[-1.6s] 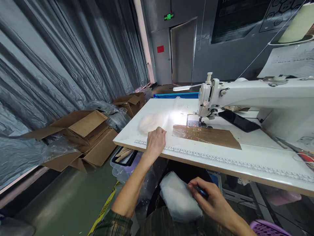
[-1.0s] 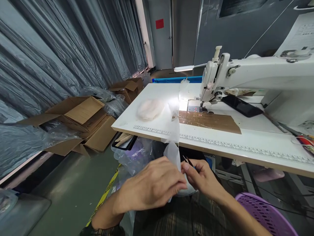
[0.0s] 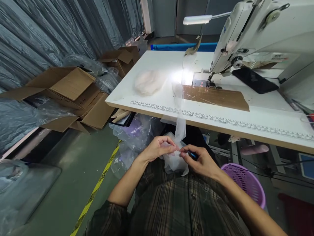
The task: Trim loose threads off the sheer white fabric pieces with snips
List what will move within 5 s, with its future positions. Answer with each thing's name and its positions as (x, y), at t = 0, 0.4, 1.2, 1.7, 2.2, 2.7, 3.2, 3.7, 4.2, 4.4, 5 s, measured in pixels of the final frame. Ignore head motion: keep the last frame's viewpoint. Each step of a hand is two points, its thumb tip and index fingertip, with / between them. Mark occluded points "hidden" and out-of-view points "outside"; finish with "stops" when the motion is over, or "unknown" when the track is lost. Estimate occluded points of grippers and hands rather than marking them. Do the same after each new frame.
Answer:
blue-handled thread snips: (190, 154) (179, 146) (178, 146) (190, 145) (189, 136) (191, 157) (178, 139) (178, 138) (190, 146) (193, 138) (190, 185)
bunch of sheer white fabric pieces: (175, 159) (174, 155) (173, 154) (177, 151) (176, 141) (178, 159) (176, 152) (175, 152) (177, 157) (178, 154) (177, 158)
chained strip of sheer white fabric: (180, 113) (179, 110) (176, 109) (176, 109) (179, 108) (182, 108) (181, 110) (181, 107) (181, 107) (181, 106) (191, 111)
left hand: (179, 149)/(175, 148) (176, 149)/(175, 149) (177, 150)/(176, 152) (179, 141)/(174, 131) (183, 153)/(179, 157) (179, 144)/(181, 145) (177, 142)/(176, 143) (176, 141)/(174, 144) (180, 147)/(180, 140) (179, 143)/(180, 138) (169, 135)/(185, 132)
right hand: (181, 155)/(180, 158) (177, 145)/(184, 156) (177, 148)/(182, 155) (185, 146)/(186, 146) (179, 137)/(180, 137) (182, 158)/(179, 161) (177, 137)/(181, 147) (176, 138)/(182, 147) (182, 150)/(185, 147) (181, 137)/(181, 138) (177, 195)/(177, 198)

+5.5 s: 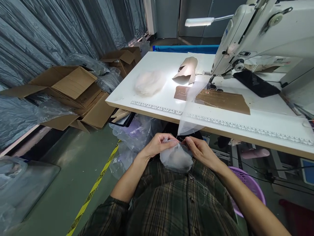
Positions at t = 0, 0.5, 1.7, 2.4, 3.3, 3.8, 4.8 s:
blue-handled thread snips: (184, 140) (180, 141) (209, 150) (192, 153) (179, 140) (178, 141) (197, 142)
chained strip of sheer white fabric: (190, 113) (190, 113) (188, 115) (189, 120) (185, 126) (186, 125) (193, 131)
left hand: (178, 144)/(178, 144) (177, 143)/(177, 145) (177, 147)/(169, 151) (180, 156)/(179, 143) (177, 145)/(177, 146) (177, 145)/(175, 147) (185, 156)/(185, 158)
right hand: (186, 139)/(183, 148) (180, 139)/(180, 149) (197, 147)/(197, 150) (182, 152)/(180, 158) (178, 140)/(181, 150) (177, 143)/(183, 152) (183, 142)/(184, 146)

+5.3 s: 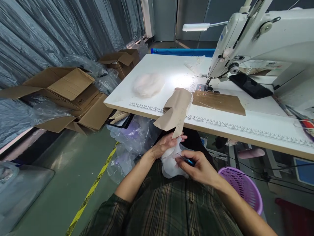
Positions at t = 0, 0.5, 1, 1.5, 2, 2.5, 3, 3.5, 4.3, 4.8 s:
blue-handled thread snips: (188, 161) (183, 141) (178, 140) (180, 142) (181, 142) (185, 146) (187, 145) (182, 148) (190, 148) (196, 144)
bunch of sheer white fabric pieces: (173, 162) (174, 156) (174, 156) (173, 157) (175, 157) (173, 158) (174, 157) (173, 157) (177, 155) (191, 158)
left hand: (177, 142)/(185, 136) (177, 143)/(176, 143) (178, 142)/(177, 145) (177, 144)/(177, 146) (176, 146)/(176, 149) (179, 154)/(178, 154) (180, 150)/(178, 153) (180, 149)/(177, 153) unknown
right hand: (178, 162)/(179, 170) (186, 140)/(184, 149) (179, 138)/(180, 148) (183, 141)/(178, 149) (181, 142)/(179, 149) (179, 148)/(178, 152) (181, 147)/(180, 149) (181, 148)/(184, 159) (182, 147)/(185, 147) (190, 143)/(193, 152)

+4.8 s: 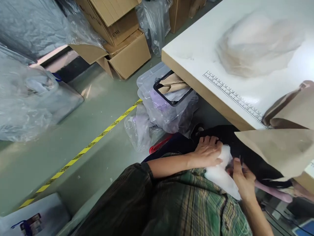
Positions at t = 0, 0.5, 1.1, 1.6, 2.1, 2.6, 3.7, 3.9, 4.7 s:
blue-handled thread snips: (241, 165) (250, 169) (263, 174) (278, 194) outside (289, 228) (264, 185) (262, 191) hidden
bunch of sheer white fabric pieces: (222, 172) (219, 169) (224, 80) (253, 43) stops
beige fabric piece: (285, 134) (285, 134) (285, 134) (285, 134) (291, 134) (226, 169) (219, 177) (219, 182) (242, 178)
left hand: (222, 161)/(219, 147) (221, 159)/(221, 154) (272, 40)/(242, 30) (281, 29)/(279, 18) outside (251, 192)/(245, 167) (236, 179)/(232, 167) (236, 186)/(238, 166) (274, 187)/(254, 164)

